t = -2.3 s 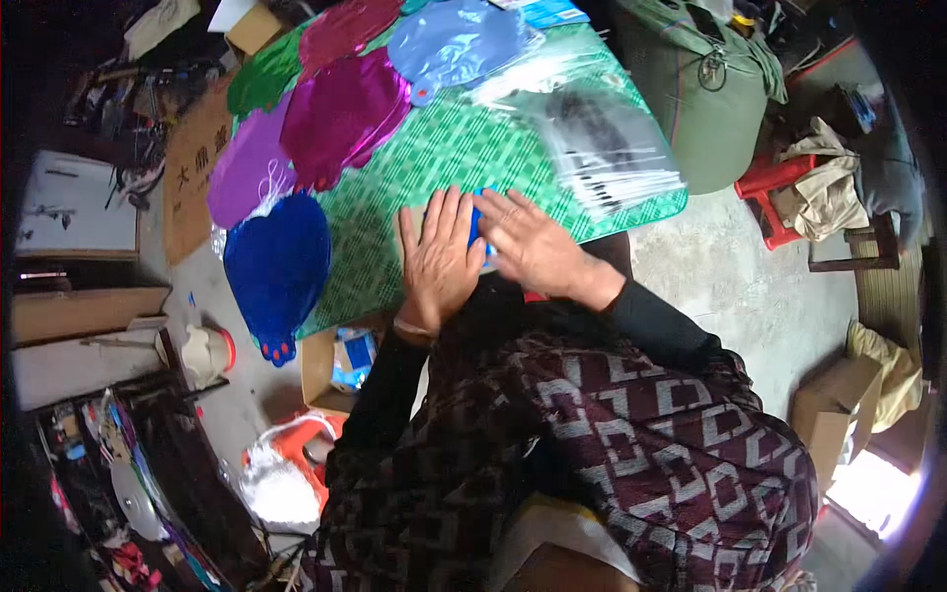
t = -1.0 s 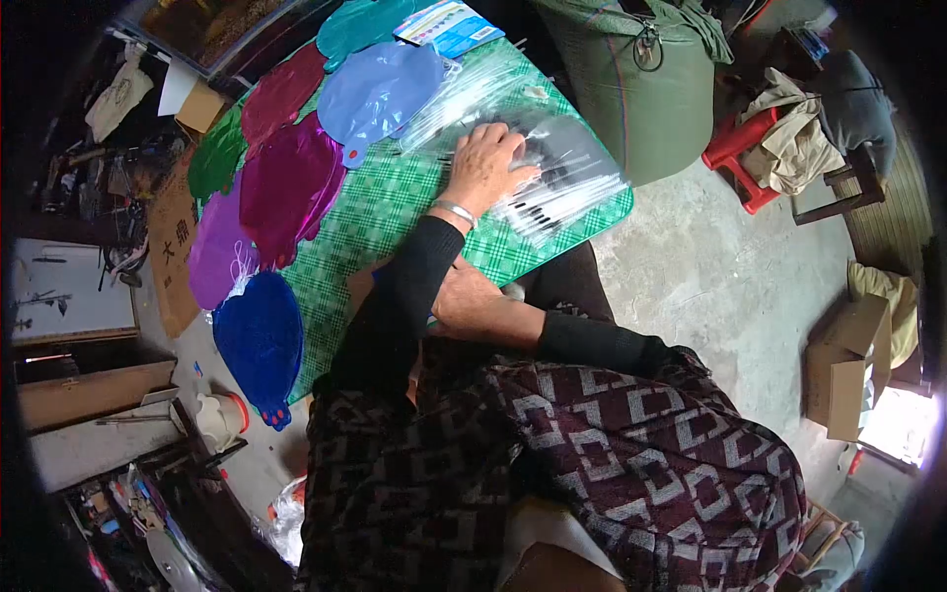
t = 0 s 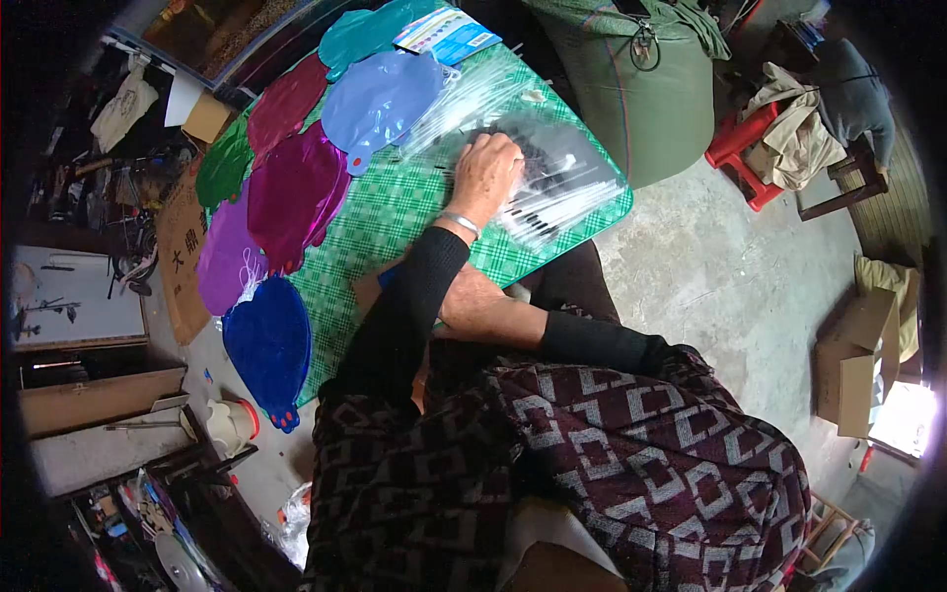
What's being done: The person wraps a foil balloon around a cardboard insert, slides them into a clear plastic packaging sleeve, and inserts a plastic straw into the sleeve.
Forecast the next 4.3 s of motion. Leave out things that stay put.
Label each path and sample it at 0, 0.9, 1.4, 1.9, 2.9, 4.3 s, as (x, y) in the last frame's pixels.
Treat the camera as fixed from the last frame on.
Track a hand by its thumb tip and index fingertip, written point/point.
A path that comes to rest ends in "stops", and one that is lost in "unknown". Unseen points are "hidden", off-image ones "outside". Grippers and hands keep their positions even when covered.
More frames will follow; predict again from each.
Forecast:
folded blue foil balloon: (388, 277) (409, 293) (407, 297) (405, 297) hidden (404, 299)
cardboard insert with blue barcode flap: (370, 289) (398, 304) (388, 308) (386, 308) hidden (386, 308)
clear plastic sleeve: (540, 170) (452, 100) (308, 165) (314, 292) (306, 307) (311, 268)
left hand: (522, 167)/(512, 161) (412, 88)/(413, 83) (275, 191)/(280, 181) (263, 328)/(271, 315) (352, 306)/(330, 297) (292, 294)/(292, 293)
right hand: (428, 324)/(414, 283) (433, 329)/(403, 275) (432, 330)/(397, 272) (431, 331)/(394, 278) unknown

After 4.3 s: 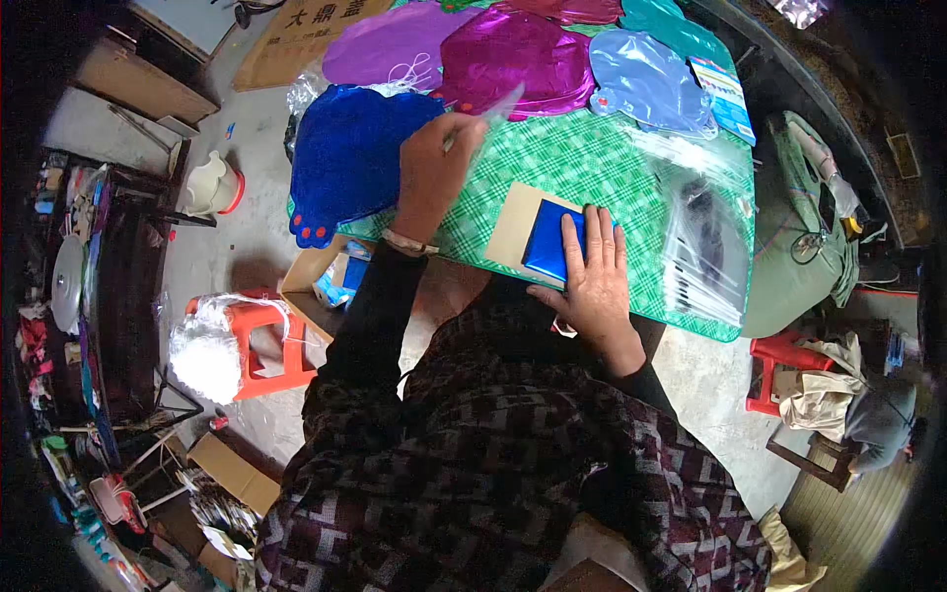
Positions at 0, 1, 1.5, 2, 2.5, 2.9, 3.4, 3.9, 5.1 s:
folded blue foil balloon: (553, 241) (554, 242) (553, 241) (553, 241) (553, 242) (561, 248) (570, 256) (579, 264) (596, 265)
cardboard insert with blue barcode flap: (530, 232) (528, 233) (530, 232) (530, 232) (530, 232) (538, 239) (547, 248) (556, 256) (576, 251)
clear plastic sleeve: (481, 130) (406, 156) (452, 174) (439, 188) (440, 186) (438, 188) (453, 184) (462, 184) (500, 190)
left hand: (482, 136)/(476, 135) (430, 86)/(458, 82) (490, 138)/(509, 129) (477, 170)/(495, 152) (472, 169)/(483, 157) (480, 169)/(483, 162) (502, 168)/(507, 161) (521, 182)/(529, 176) (533, 236)/(545, 235)

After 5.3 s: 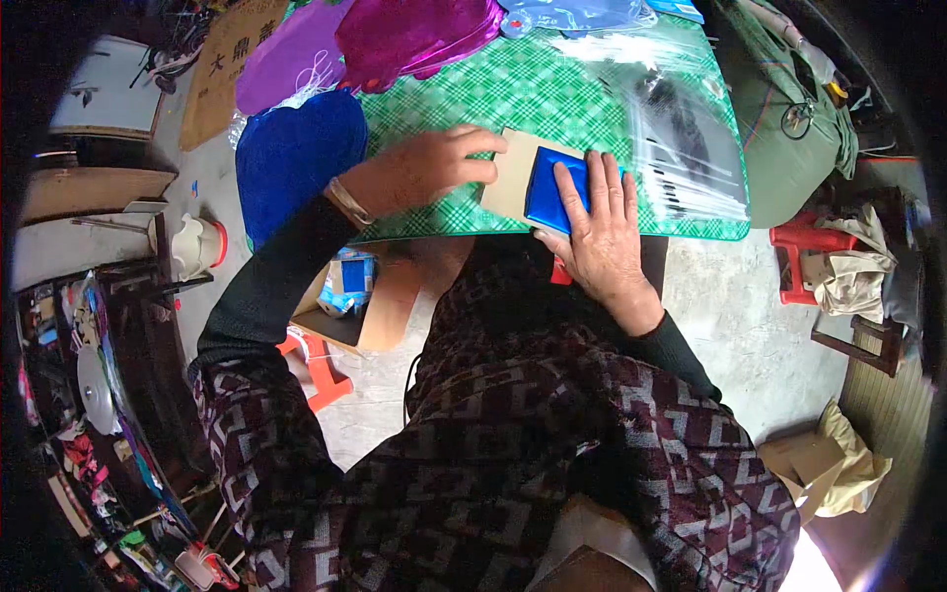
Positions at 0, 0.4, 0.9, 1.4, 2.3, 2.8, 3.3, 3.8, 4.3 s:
folded blue foil balloon: (555, 189) (551, 187) (549, 184) (546, 180) (541, 173) (543, 174) (544, 176) hidden hidden
cardboard insert with blue barcode flap: (528, 181) (523, 176) (523, 172) (521, 168) (518, 162) (520, 163) (522, 163) hidden hidden
left hand: (475, 185)/(484, 177) (457, 187)/(463, 184) (462, 200)/(467, 192) (466, 204)/(469, 197) (495, 185)/(489, 170) (502, 156)/(488, 143) (495, 153)/(483, 148) (500, 151)/(492, 147) (504, 152)/(492, 144)

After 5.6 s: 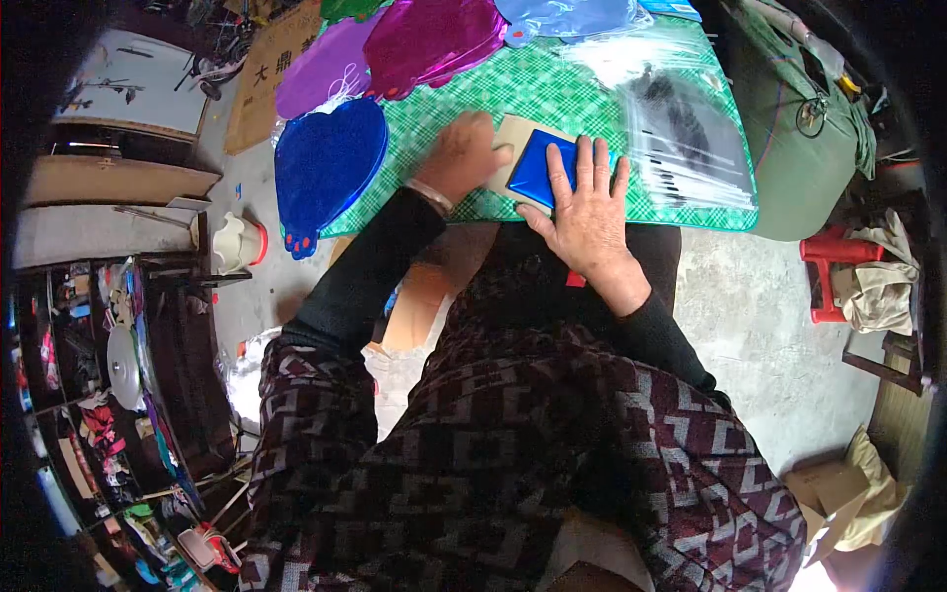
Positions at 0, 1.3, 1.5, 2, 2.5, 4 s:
left hand: (499, 144)/(485, 140) (474, 140)/(500, 138) (477, 136)/(491, 133) (482, 148)/(494, 144) (480, 152)/(485, 148) (486, 147)/(492, 148)

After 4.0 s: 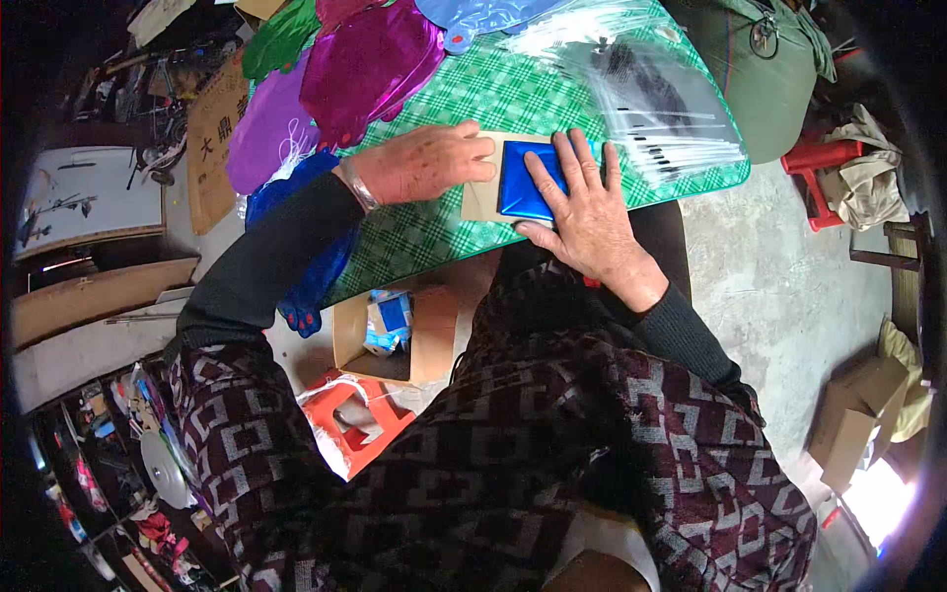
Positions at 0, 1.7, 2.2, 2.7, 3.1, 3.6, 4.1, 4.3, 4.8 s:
folded blue foil balloon: hidden (517, 171) (516, 171) (517, 171) (517, 169) (519, 169) (521, 172) (527, 176) (540, 192)
cardboard insert with blue barcode flap: hidden (491, 169) (491, 166) (491, 165) (491, 161) (491, 161) (496, 162) (500, 164) (521, 182)
clear plastic sleeve: (414, 192) (408, 185) (409, 174) (407, 174) (405, 165) (406, 165) (410, 172) stops
left hand: (465, 173)/(470, 172) (480, 176)/(483, 170) (480, 201)/(477, 196) (485, 199)/(481, 194) (485, 199)/(480, 194) (485, 198)/(484, 196) (499, 215)/(495, 202) (516, 222)/(505, 208) (522, 221)/(507, 211)

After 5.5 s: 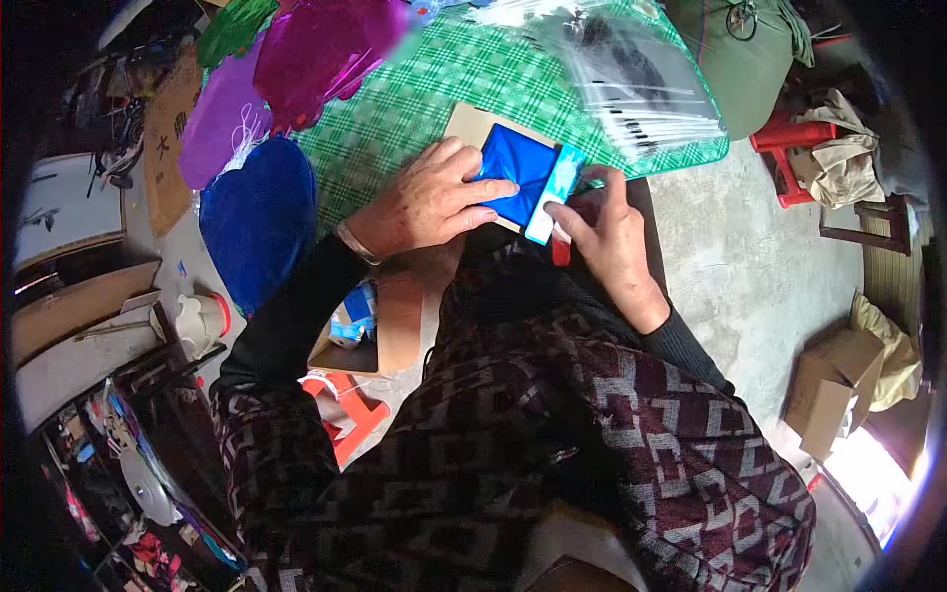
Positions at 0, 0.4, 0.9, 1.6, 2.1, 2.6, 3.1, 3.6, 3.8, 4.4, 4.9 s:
folded blue foil balloon: (513, 175) (512, 178) (509, 187) (500, 184) (492, 180) (497, 175) (489, 172) (491, 185) (495, 188) (524, 221) (527, 232)
cardboard insert with blue barcode flap: (493, 163) (492, 164) (492, 168) (485, 168) (481, 164) (485, 158) (475, 154) (479, 165) (483, 168) (512, 200) (512, 213)
clear plastic sleeve: (373, 151) (373, 151) (373, 151) (373, 151) (377, 160) (395, 128) (410, 110) (420, 111) (421, 113) (454, 137) (464, 143)
left hand: (490, 211)/(514, 186) (493, 211)/(507, 193) (483, 188)/(496, 164) (455, 187)/(452, 168) (453, 173)/(448, 161) (460, 167)/(458, 155) (447, 161)/(440, 152) (438, 174)/(441, 164) (451, 175)/(454, 166) (482, 206)/(484, 195) (504, 224)/(498, 213)
right hand: (561, 209)/(579, 175) (551, 190)/(572, 157) (541, 184)/(551, 155) (530, 189)/(535, 190) (522, 186)/(526, 195) (537, 181)/(542, 200) (530, 182)/(530, 199) (533, 191)/(535, 208) (534, 194)/(534, 211) (558, 229)/(560, 234) (557, 252)/(564, 247)

